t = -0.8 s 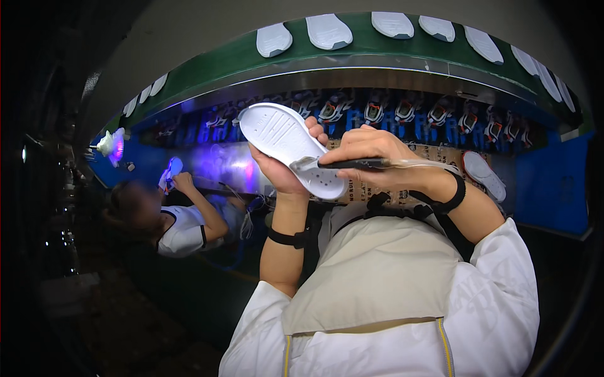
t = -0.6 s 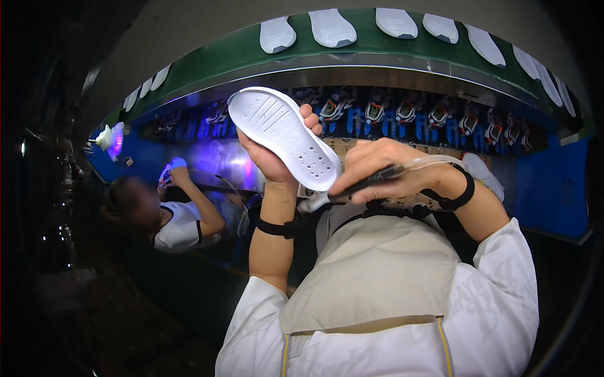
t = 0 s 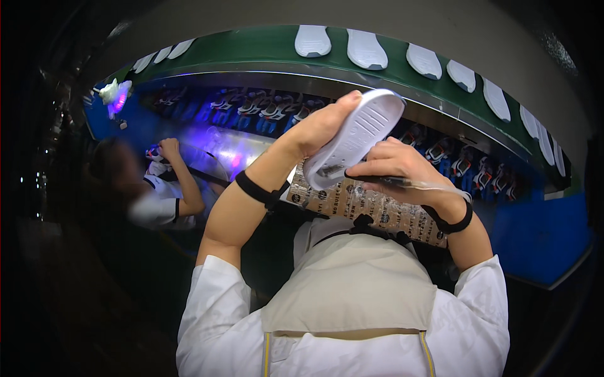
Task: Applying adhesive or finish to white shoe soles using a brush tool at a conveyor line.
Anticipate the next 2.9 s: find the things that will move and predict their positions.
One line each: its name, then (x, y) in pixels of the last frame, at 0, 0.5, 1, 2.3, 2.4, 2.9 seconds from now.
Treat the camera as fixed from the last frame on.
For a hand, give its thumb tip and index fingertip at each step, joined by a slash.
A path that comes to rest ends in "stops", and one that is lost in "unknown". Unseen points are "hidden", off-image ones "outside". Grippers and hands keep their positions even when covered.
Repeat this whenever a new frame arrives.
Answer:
white shoe sole: (355, 139) (341, 155) (297, 154) (315, 143) (315, 143) (297, 124)
black-handled glue brush with tube: (370, 178) (370, 179) (359, 181) (328, 192) (335, 166) (342, 189)
left hand: (354, 90)/(375, 114) (356, 116)/(361, 141) (278, 121)/(312, 132) (297, 153)/(324, 141) (287, 149)/(317, 134) (264, 130)/(317, 117)
right hand: (367, 198)/(351, 180) (371, 190)/(354, 174) (359, 192)/(346, 179) (324, 198)/(313, 185) (331, 180)/(322, 164) (334, 213)/(317, 198)

